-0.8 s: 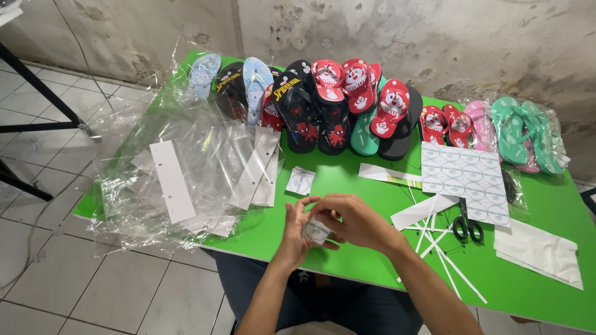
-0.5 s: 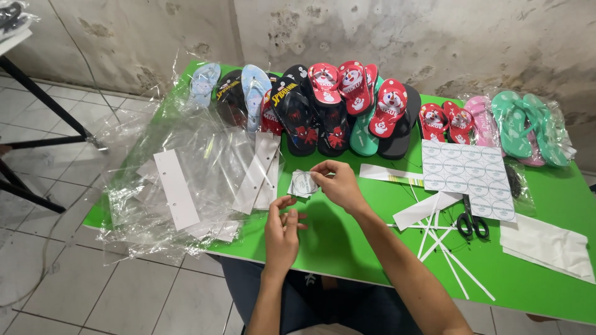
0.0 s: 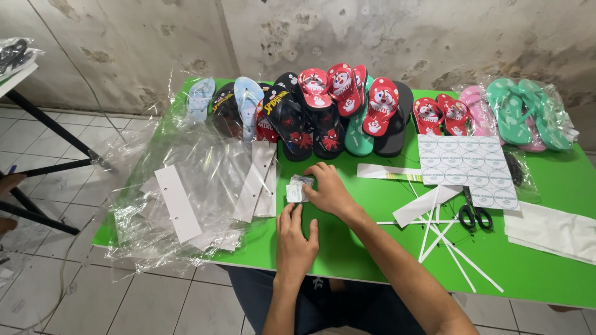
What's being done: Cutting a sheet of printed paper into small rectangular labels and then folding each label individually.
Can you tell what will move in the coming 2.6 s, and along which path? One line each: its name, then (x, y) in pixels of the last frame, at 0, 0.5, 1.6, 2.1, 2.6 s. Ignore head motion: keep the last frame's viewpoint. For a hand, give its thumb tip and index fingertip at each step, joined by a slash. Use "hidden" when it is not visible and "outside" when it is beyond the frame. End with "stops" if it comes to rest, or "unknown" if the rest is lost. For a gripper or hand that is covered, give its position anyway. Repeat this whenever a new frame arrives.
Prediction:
bunch of cut printed paper labels: (302, 183) (301, 185) (306, 187) (360, 197) (375, 230)
small white printed label: (295, 194) (295, 194) (295, 194) (312, 193) (348, 237)
left hand: (314, 221)/(300, 205) (319, 223)/(303, 205) (319, 225)/(315, 215) (323, 210)/(307, 192) (355, 250)/(356, 219)
right hand: (306, 185)/(305, 175) (303, 190)/(302, 178) (309, 191)/(311, 182) (367, 199)/(366, 185) (379, 232)/(380, 220)

